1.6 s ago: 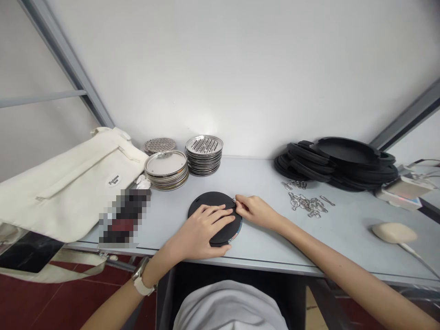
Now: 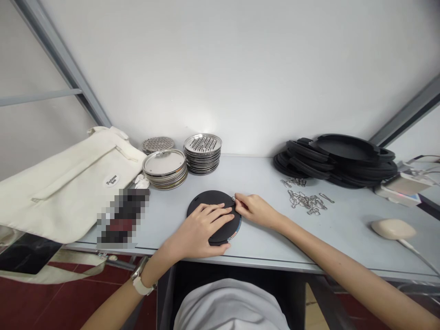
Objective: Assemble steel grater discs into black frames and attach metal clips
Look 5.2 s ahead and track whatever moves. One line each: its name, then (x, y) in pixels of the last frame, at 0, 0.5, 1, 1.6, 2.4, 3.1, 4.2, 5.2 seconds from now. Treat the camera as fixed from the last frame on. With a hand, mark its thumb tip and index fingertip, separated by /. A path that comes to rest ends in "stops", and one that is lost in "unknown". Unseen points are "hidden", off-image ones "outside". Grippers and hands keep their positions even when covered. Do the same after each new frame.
small metal clip: (235, 200) (236, 199) (235, 200) (235, 200) (235, 199) (238, 189) (233, 197) (237, 198)
right hand: (236, 204)/(242, 210) (237, 204)/(244, 209) (236, 204)/(241, 209) (236, 204)/(243, 209) (236, 203)/(239, 208) (239, 192)/(241, 199) (236, 199)/(232, 201) (237, 206)/(235, 202)

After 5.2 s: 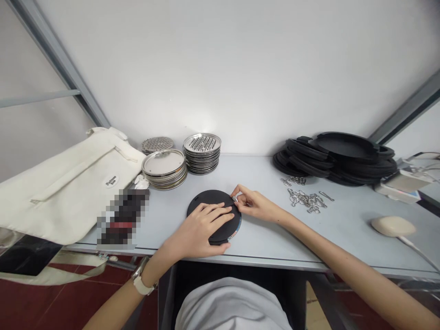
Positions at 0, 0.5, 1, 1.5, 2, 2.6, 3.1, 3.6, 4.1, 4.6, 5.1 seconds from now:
right hand: (237, 206)/(235, 201) (236, 200)/(231, 198) (235, 204)/(232, 199) (235, 204)/(232, 200) (236, 200)/(228, 197) (235, 199)/(226, 194) (236, 201)/(226, 193) (236, 202)/(227, 196) (235, 203)/(230, 198) (234, 202)/(230, 200) (236, 202)/(226, 195)

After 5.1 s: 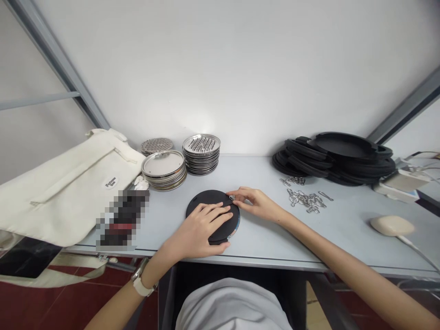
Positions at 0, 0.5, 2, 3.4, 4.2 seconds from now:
right hand: (235, 202)/(226, 195) (235, 202)/(227, 197) (235, 203)/(228, 199) (235, 195)/(235, 197) (234, 198)/(235, 201)

